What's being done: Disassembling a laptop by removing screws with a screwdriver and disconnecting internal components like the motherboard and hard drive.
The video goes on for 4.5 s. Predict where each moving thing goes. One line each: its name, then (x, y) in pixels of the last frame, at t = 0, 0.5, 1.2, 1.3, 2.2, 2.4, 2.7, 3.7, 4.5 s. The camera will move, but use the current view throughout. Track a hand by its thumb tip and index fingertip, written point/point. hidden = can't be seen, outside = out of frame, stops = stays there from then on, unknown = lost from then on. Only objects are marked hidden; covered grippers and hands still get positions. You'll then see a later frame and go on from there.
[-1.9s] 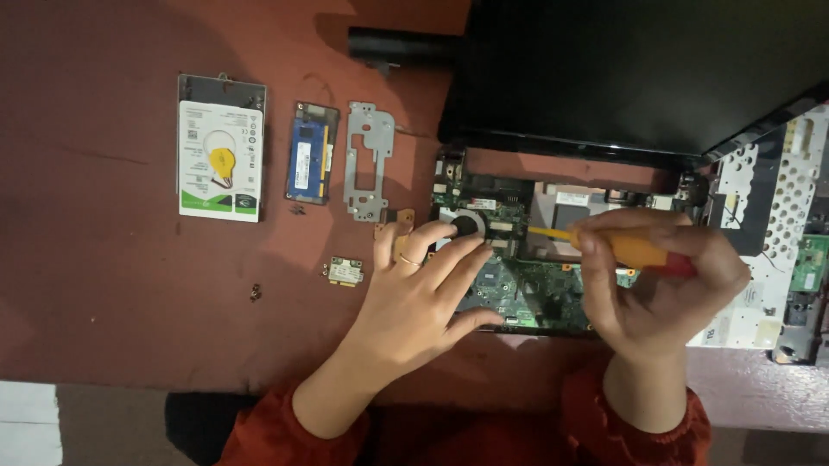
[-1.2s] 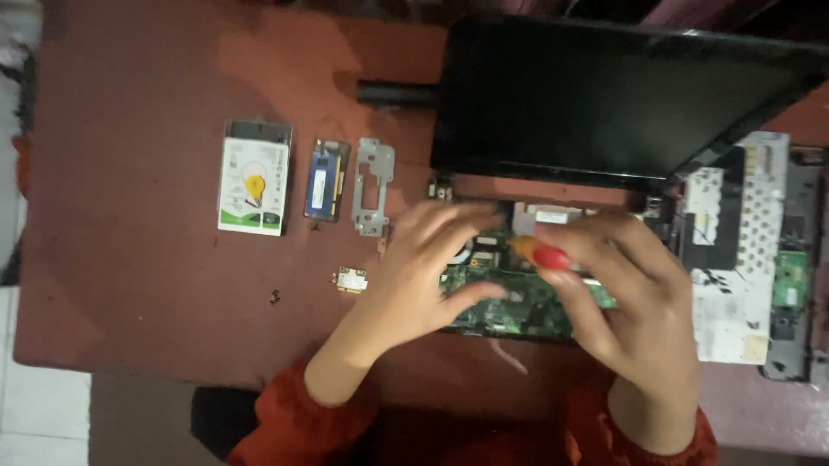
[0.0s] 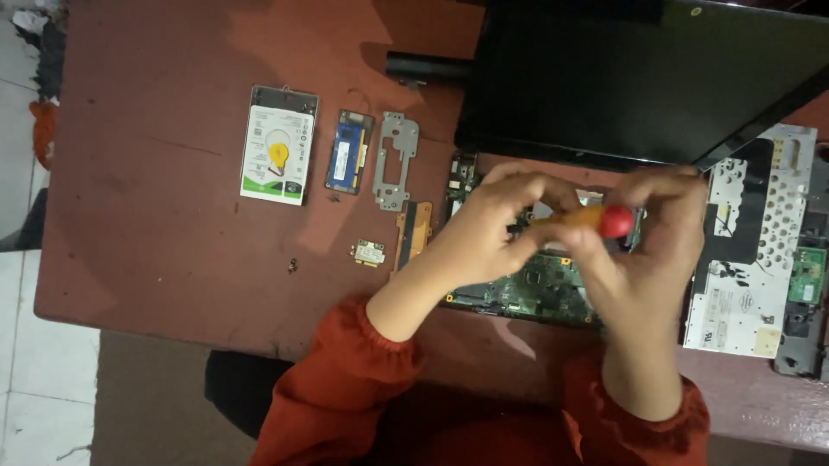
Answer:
yellow screwdriver with red cap: (578, 221) (577, 224) (574, 225) (582, 227) (597, 220) (580, 269) (586, 293) (588, 281) (568, 303)
left hand: (562, 237)/(566, 211) (575, 267)/(588, 201) (550, 233)/(578, 215) (548, 252)/(586, 196) (566, 228)/(564, 226) (501, 283)/(508, 222) (269, 286)/(244, 254) (232, 287)/(227, 276) (242, 282)/(259, 269)
right hand: (569, 220)/(628, 207) (566, 228)/(606, 224) (606, 263)/(585, 225) (583, 250)/(594, 209) (570, 198)/(599, 212) (594, 277)/(609, 258) (557, 340)/(570, 325) (557, 316)/(562, 307) (546, 329)/(551, 321)

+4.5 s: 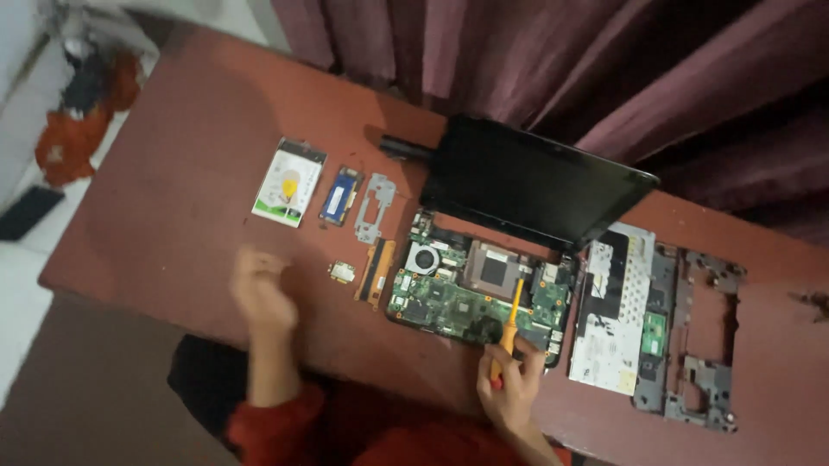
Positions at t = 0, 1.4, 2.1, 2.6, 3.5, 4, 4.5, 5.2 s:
yellow screwdriver with red cap: (508, 334) (602, 282) (605, 295) (689, 295) (662, 293) (656, 295) (650, 279) (654, 273)
tiny dark screw: hidden (523, 247) (535, 255) (609, 259) hidden hidden hidden hidden
left hand: (267, 272)/(281, 266) (523, 251)/(523, 245) (534, 255)/(537, 251) (550, 280)/(562, 246) (585, 276)/(577, 273) (584, 273)/(576, 271) (591, 275)/(582, 271) (624, 287)/(637, 278)
right hand: (489, 355)/(493, 346) (664, 288)/(610, 280) (677, 317)/(604, 292) (760, 312)/(699, 307) (686, 273)/(662, 294) (668, 272)/(652, 295) (653, 278)/(645, 285) (633, 268)/(681, 270)

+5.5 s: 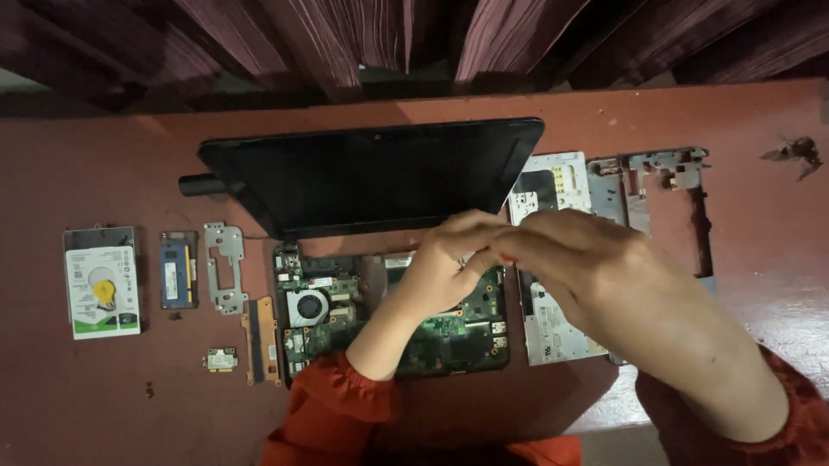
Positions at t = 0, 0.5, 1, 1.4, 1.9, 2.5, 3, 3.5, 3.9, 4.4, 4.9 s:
yellow screwdriver with red cap: (503, 256) (505, 258) (507, 260) (508, 262) (459, 328) (320, 370) (370, 358) (497, 309) (495, 306) (473, 353) (479, 360)
tiny dark screw: hidden hidden hidden hidden hidden (108, 426) (81, 421) (329, 313) (364, 304) (359, 295) (361, 313)
left hand: (509, 258)/(518, 236) (517, 276)/(514, 233) (498, 252)/(515, 235) (437, 303)/(449, 278) outside/(88, 464) (120, 432)/(93, 421) (86, 423)/(71, 420) (319, 316)/(306, 307) (358, 311)/(328, 297) (354, 298)/(325, 293) (362, 318)/(336, 311)
right hand: (535, 269)/(496, 244) (504, 219)/(565, 260) (551, 273)/(507, 244) (493, 251)/(526, 250) (467, 325)/(476, 319) (336, 362)/(325, 338) (380, 358)/(401, 331) (522, 315)/(601, 303) (515, 306)/(590, 293) (477, 362)/(561, 370) (479, 362)/(564, 372)

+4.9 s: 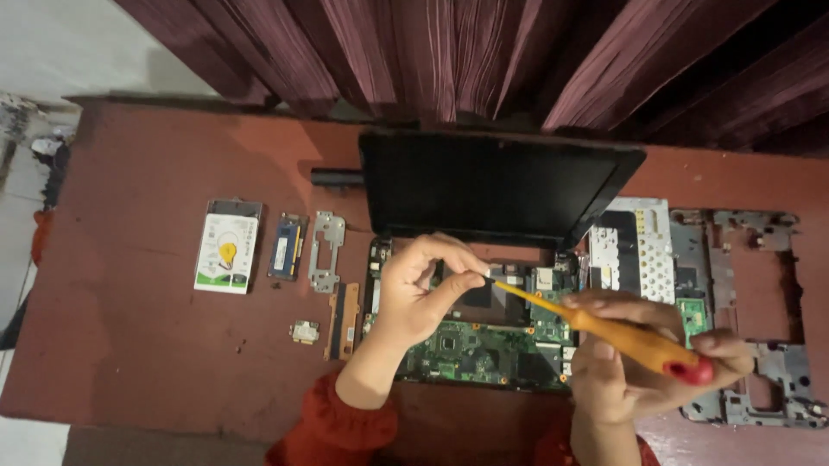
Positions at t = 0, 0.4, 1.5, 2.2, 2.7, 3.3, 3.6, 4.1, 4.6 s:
yellow screwdriver with red cap: (598, 328) (607, 323) (610, 323) (684, 269) (647, 251) (635, 246) (627, 244) (612, 242) (631, 250)
tiny dark screw: (483, 277) (484, 287) (491, 277) (588, 258) (578, 237) (570, 229) (570, 228) hidden hidden
left hand: (481, 283)/(463, 271) (475, 292)/(448, 280) (490, 282)/(463, 267) (559, 352)/(559, 267) (560, 329)/(561, 261) (558, 324)/(559, 260) (559, 323)/(560, 261) (571, 295)/(560, 250) (616, 267)/(617, 246)
right hand: (598, 330)/(689, 341) (627, 328)/(696, 330) (612, 323)/(727, 365) (686, 257)/(784, 244) (638, 254)/(700, 239) (627, 248)/(679, 234) (621, 261)/(657, 235) (598, 247)/(634, 230) (608, 259)/(669, 241)

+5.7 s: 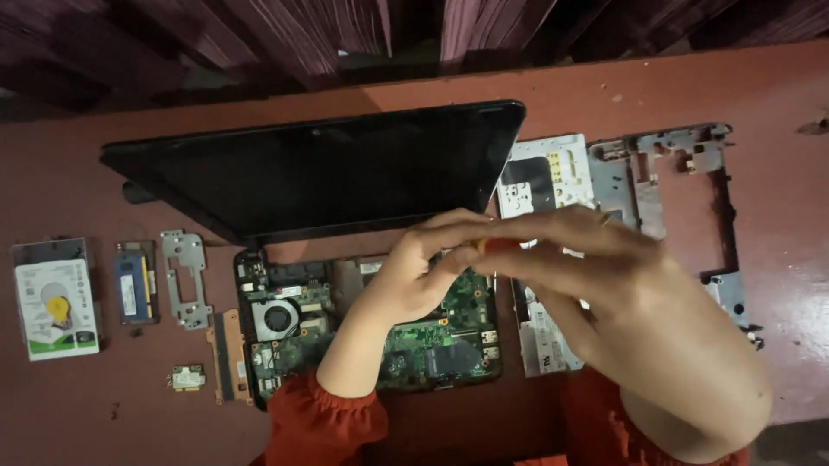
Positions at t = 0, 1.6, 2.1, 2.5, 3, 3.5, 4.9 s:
yellow screwdriver with red cap: (490, 246) (539, 255) (520, 281) (504, 304) (482, 335) (402, 412) (386, 392)
tiny dark screw: hidden hidden (64, 465) outside (297, 317) (300, 344) (287, 340)
left hand: (482, 254)/(503, 233) (30, 459)/(4, 465) outside/(54, 465) outside (255, 327)/(266, 321) (283, 342)/(292, 323) (321, 399)/(286, 300)
right hand: (545, 285)/(492, 261) (531, 258)/(564, 233) unknown

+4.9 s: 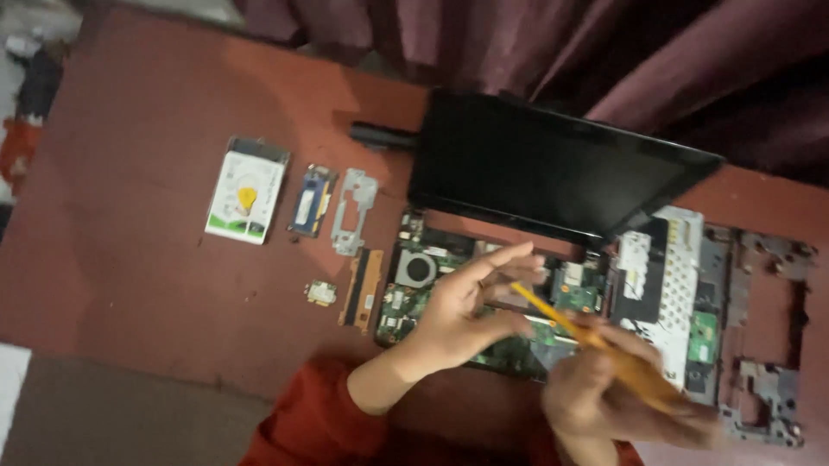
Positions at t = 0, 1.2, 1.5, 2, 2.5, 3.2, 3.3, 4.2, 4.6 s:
yellow screwdriver with red cap: (598, 344) (465, 217) (535, 256) (613, 300) (650, 281) (641, 301) (647, 308) (657, 289) (513, 226)
tiny dark screw: (504, 281) hidden hidden (430, 198) (539, 260) (525, 274) (525, 271) (549, 263) (419, 220)
left hand: (530, 335)/(531, 247) (381, 214)/(380, 200) (406, 200)/(395, 192) (426, 205)/(422, 200) (534, 269)/(527, 253) (516, 281)/(499, 264) (517, 278)/(499, 263) (415, 210)/(398, 185) (389, 221)/(391, 197)
right hand: (603, 361)/(656, 351) (458, 215)/(500, 225) (540, 244)/(589, 251) (610, 286)/(677, 300) (652, 279)/(713, 292) (633, 299)/(714, 313) (635, 303)/(711, 329) (664, 282)/(747, 294) (503, 220)/(564, 218)

